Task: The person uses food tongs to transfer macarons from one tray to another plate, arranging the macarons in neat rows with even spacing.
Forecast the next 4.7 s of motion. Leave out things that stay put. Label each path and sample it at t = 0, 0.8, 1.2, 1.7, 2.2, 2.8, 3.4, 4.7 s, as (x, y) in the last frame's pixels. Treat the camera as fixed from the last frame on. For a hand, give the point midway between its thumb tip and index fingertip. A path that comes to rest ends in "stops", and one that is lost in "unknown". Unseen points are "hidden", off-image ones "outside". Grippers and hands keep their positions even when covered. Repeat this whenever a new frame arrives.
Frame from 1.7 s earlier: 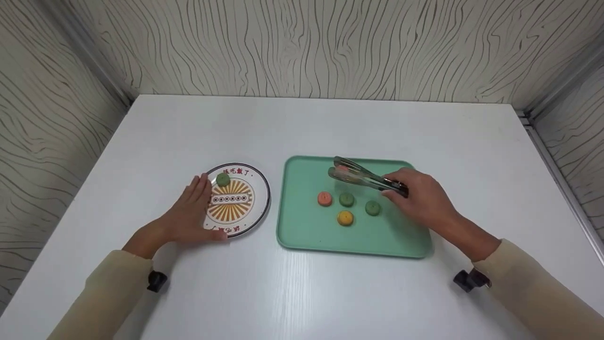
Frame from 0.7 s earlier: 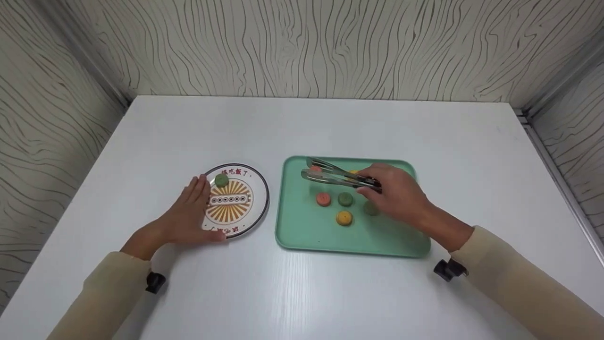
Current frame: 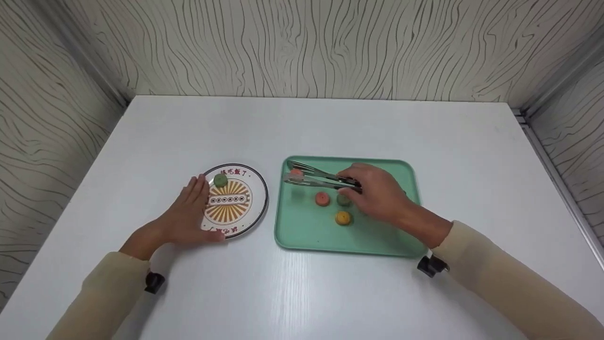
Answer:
metal food tongs: (321, 177) (303, 175) (294, 173) (281, 173) (270, 174) (263, 176) stops
pink macaron: (296, 175) (279, 174) (270, 172) (257, 171) (248, 172) (241, 174) (243, 177) (238, 180)
right hand: (345, 194) (328, 191) (319, 189) (306, 188) (295, 188) (285, 190) (286, 191) (289, 193)

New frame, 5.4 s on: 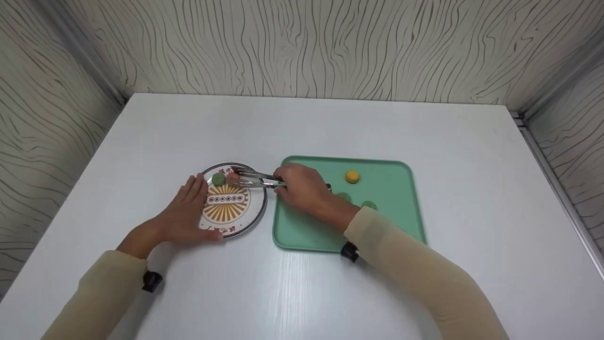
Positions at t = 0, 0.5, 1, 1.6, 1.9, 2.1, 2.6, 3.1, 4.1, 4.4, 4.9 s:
metal food tongs: (259, 179) (255, 179) (257, 180) (260, 181) (263, 180) (268, 179) (281, 175) (294, 177) (323, 186) (334, 186) (347, 191)
right hand: (282, 193) (279, 193) (281, 194) (285, 194) (288, 193) (291, 192) (303, 188) (316, 188) (344, 198) (354, 198) (369, 203)

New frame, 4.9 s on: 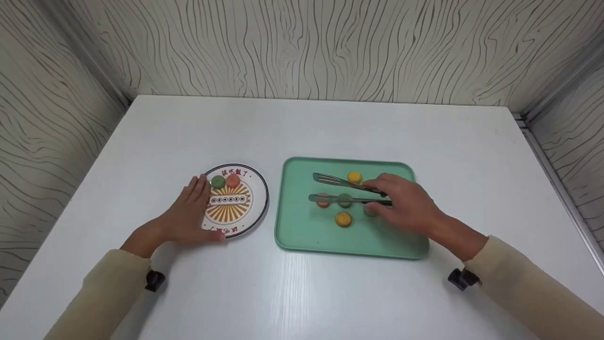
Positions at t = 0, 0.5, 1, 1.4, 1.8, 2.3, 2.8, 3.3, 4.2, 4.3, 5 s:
metal food tongs: (349, 192) (369, 195) (384, 199) (395, 203) (400, 205) stops
right hand: (370, 204) (391, 208) (406, 214) (416, 219) (421, 222) stops

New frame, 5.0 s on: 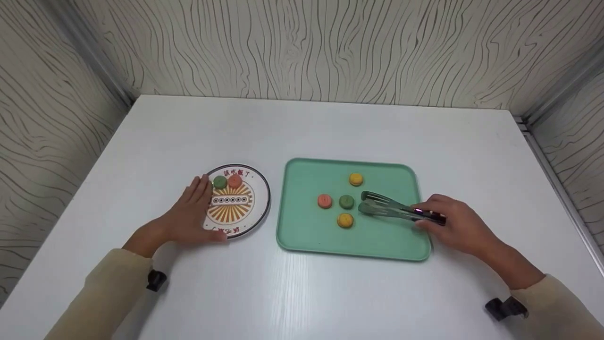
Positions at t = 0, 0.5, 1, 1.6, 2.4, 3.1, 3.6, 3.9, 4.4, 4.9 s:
metal food tongs: (400, 210) (397, 205) (390, 200) (385, 196) (365, 191) (348, 187) (340, 184) (330, 182) (320, 178) (307, 175)
green macaron: (370, 205) (366, 200) (360, 195) (354, 191) (336, 188) (321, 184) (313, 179) (304, 179) (294, 176) (282, 172)
right hand: (420, 226) (416, 222) (409, 216) (404, 212) (386, 207) (370, 202) (360, 198) (352, 197) (342, 193) (329, 190)

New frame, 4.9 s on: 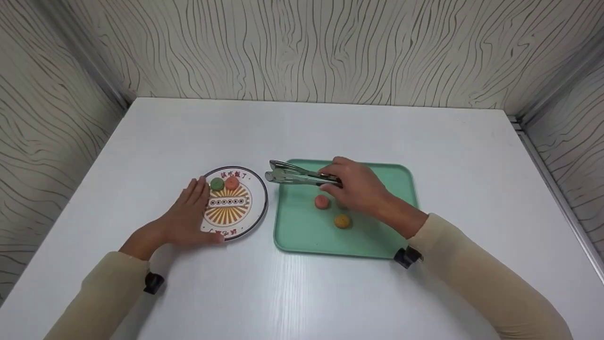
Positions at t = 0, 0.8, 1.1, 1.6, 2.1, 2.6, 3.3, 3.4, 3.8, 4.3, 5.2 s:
metal food tongs: (304, 176) (277, 178) (271, 179) (268, 181) (267, 180) (266, 180) (266, 180) (266, 180) (266, 180) (268, 180) (277, 178)
green macaron: (278, 174) (253, 177) (249, 178) (249, 181) stops
right hand: (326, 190) (300, 191) (295, 192) (291, 195) (291, 195) (291, 194) (291, 192) (290, 192) (290, 192) (292, 193) (295, 190)

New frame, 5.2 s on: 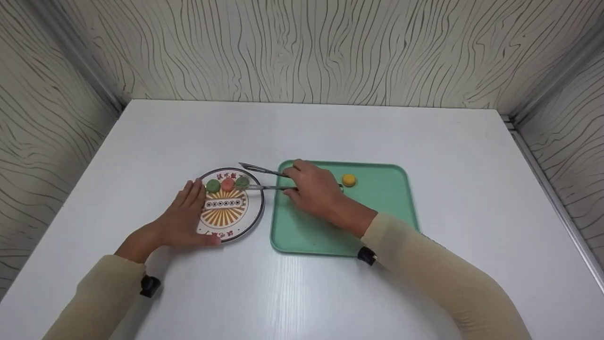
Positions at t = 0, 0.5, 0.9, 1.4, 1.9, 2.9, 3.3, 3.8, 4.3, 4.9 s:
metal food tongs: (273, 179) (282, 177) (288, 175) (301, 174) (316, 175) (343, 178) (352, 180) (362, 181) (368, 182) (372, 182)
right hand: (291, 191) (301, 189) (309, 188) (323, 187) (338, 189) (363, 194) (371, 196) (383, 197) (388, 198) (392, 198)

